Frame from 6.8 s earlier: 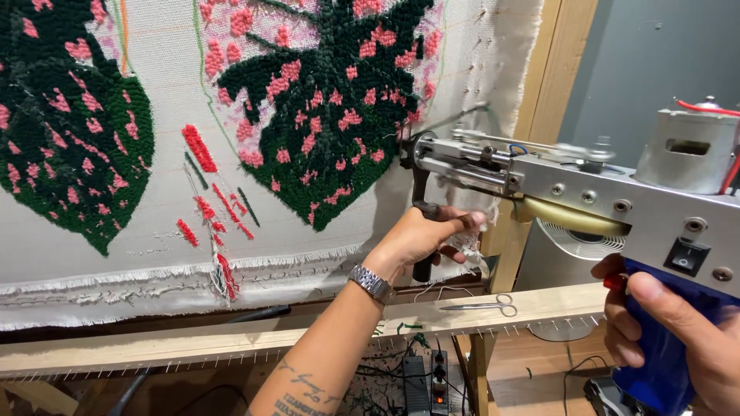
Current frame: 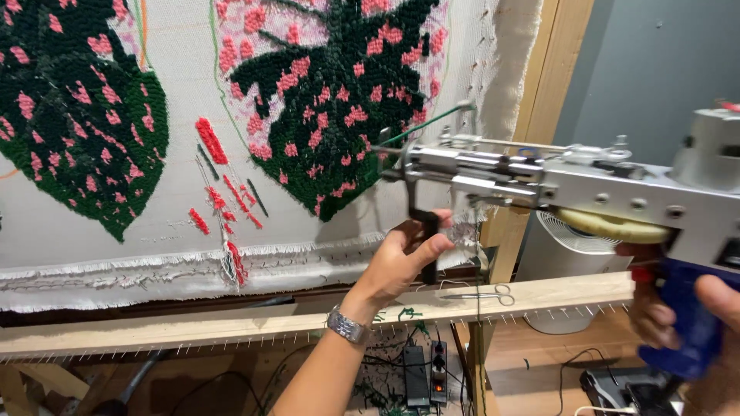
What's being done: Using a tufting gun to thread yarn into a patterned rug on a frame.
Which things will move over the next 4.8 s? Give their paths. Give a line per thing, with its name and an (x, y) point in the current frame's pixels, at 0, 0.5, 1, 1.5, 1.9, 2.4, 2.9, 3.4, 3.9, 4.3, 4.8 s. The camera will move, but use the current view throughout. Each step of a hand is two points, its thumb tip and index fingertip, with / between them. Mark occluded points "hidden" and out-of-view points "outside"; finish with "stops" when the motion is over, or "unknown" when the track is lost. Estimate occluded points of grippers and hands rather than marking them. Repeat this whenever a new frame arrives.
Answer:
silver and blue tufting gun: (601, 202) (471, 251) (444, 268) (425, 274) (430, 264) (433, 267) (430, 266) (432, 264) (430, 266) (429, 263) (426, 260)
small steel scissors: (481, 296) (481, 296) (487, 253) (495, 200) (503, 146) (431, 174) (417, 170) (423, 172) (416, 165) (420, 164) (422, 170)
left hand: (439, 239)/(445, 216) (357, 246)/(369, 259) (340, 248)/(347, 244) (326, 245)/(332, 233) (328, 235)/(327, 235) (335, 227)/(326, 223) (333, 220)/(331, 215) (336, 221)/(330, 217) (330, 218)/(326, 213) (337, 222)/(328, 216) (333, 221)/(329, 208)
right hand: (739, 306)/(665, 286) (583, 309)/(542, 274) (570, 279)/(548, 253) (552, 236)/(539, 211) (466, 159)/(460, 154) (397, 161)/(400, 150) (384, 155)/(388, 147) (390, 161)/(392, 150) (378, 153)/(383, 145) (389, 156)/(393, 147) (384, 157)/(386, 148)

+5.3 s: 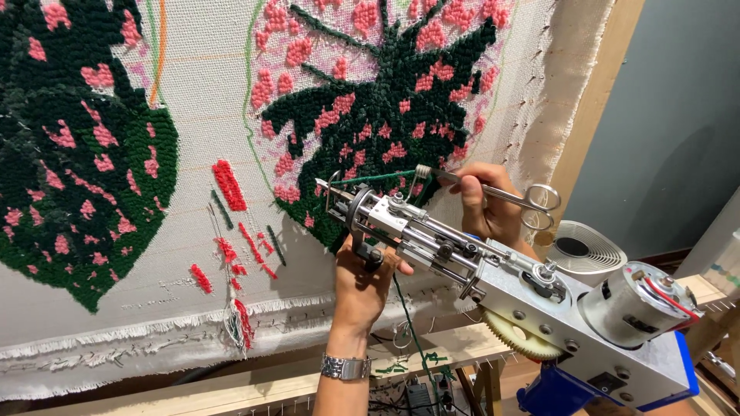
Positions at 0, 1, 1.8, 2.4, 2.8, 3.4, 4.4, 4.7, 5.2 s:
small steel scissors: (503, 194) (492, 199) (501, 199) (503, 201) (481, 197) (492, 200) (494, 196) (503, 199) (496, 197)
left hand: (387, 249)/(381, 245) (385, 247)/(383, 233) (390, 250)/(384, 235) (392, 253)/(383, 241) (395, 253)/(385, 234) (394, 251)/(385, 237) (393, 251)/(385, 239) (383, 249)/(382, 236) (399, 252)/(387, 231)

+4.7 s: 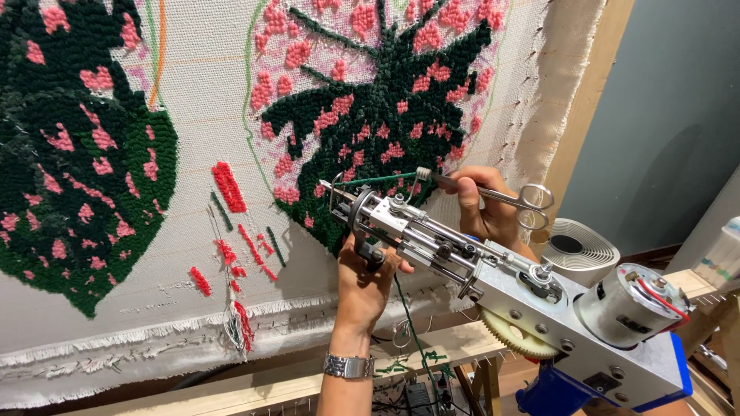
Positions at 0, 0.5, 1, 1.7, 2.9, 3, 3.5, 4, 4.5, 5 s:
small steel scissors: (498, 195) (492, 193) (491, 194) (485, 192) (482, 195) (477, 197) (488, 199) (496, 199) (493, 204) (483, 197)
left hand: (382, 246)/(380, 234) (398, 249)/(384, 229) (399, 249)/(386, 226) (398, 250)/(386, 233) (400, 250)/(389, 227) (398, 249)/(387, 227) (394, 251)/(383, 225) (395, 250)/(383, 223) (397, 250)/(385, 226) (401, 250)/(386, 223)
right hand: (458, 184)/(454, 176) (453, 181)/(450, 176) (460, 181)/(455, 175) (453, 178)/(451, 173) (449, 181)/(449, 176) (443, 182)/(445, 178) (454, 184)/(451, 179) (462, 186)/(458, 180) (453, 188)/(452, 184) (450, 182)/(448, 178)

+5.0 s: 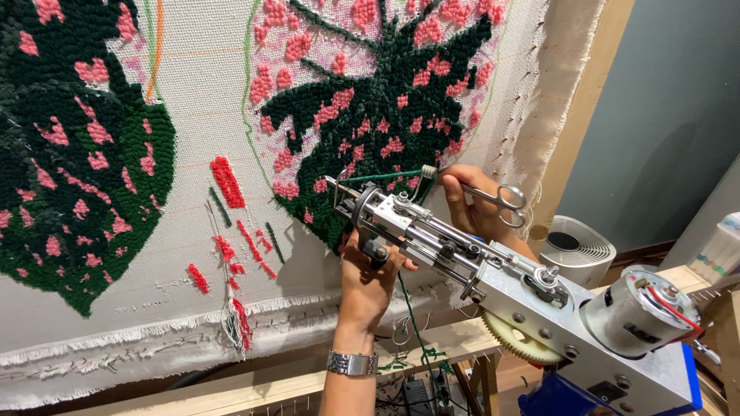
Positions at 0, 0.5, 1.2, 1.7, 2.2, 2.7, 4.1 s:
small steel scissors: (483, 194) (494, 196) (497, 193) (479, 191) (504, 197) (484, 195) (498, 193)
right hand: (450, 180)/(447, 175) (460, 182)/(455, 176) (461, 182)/(457, 177) (446, 176)/(446, 173) (474, 185)/(466, 178) (448, 176)/(447, 175) (465, 182)/(461, 176)

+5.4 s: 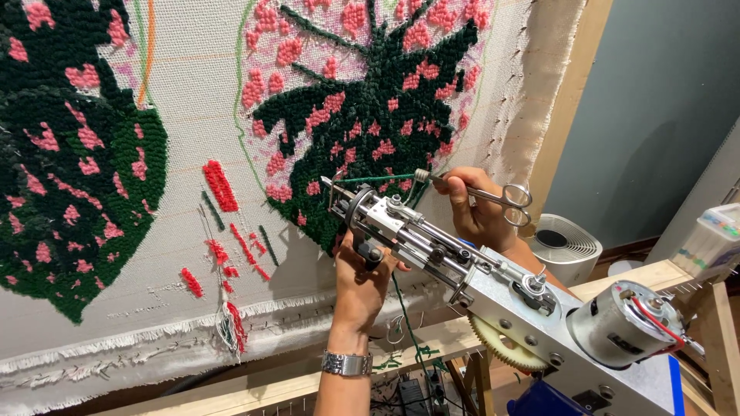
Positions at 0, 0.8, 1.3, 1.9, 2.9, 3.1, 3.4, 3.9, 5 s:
silver and blue tufting gun: (503, 305) (502, 306) (496, 307) (480, 307) (487, 310) (492, 313) (495, 314) (495, 313) (503, 317)
small steel scissors: (486, 195) (486, 207) (507, 201) hidden (487, 214) (484, 213) (474, 208) (489, 211) (468, 214)
left hand: (393, 250)/(375, 221) (393, 252)/(373, 223) (392, 251)/(375, 225) (376, 250)/(367, 245) (380, 257)/(365, 250) (382, 258)/(372, 258) (385, 257)/(374, 253) (390, 255)/(383, 238) (400, 256)/(374, 220)
right hand: (452, 183)/(449, 177) (452, 193)/(446, 187) (476, 192)/(460, 191) (500, 231)/(478, 238) (455, 205)/(450, 197) (451, 204)/(446, 196) (442, 198)/(441, 189) (456, 203)/(451, 193) (435, 194)/(437, 189)

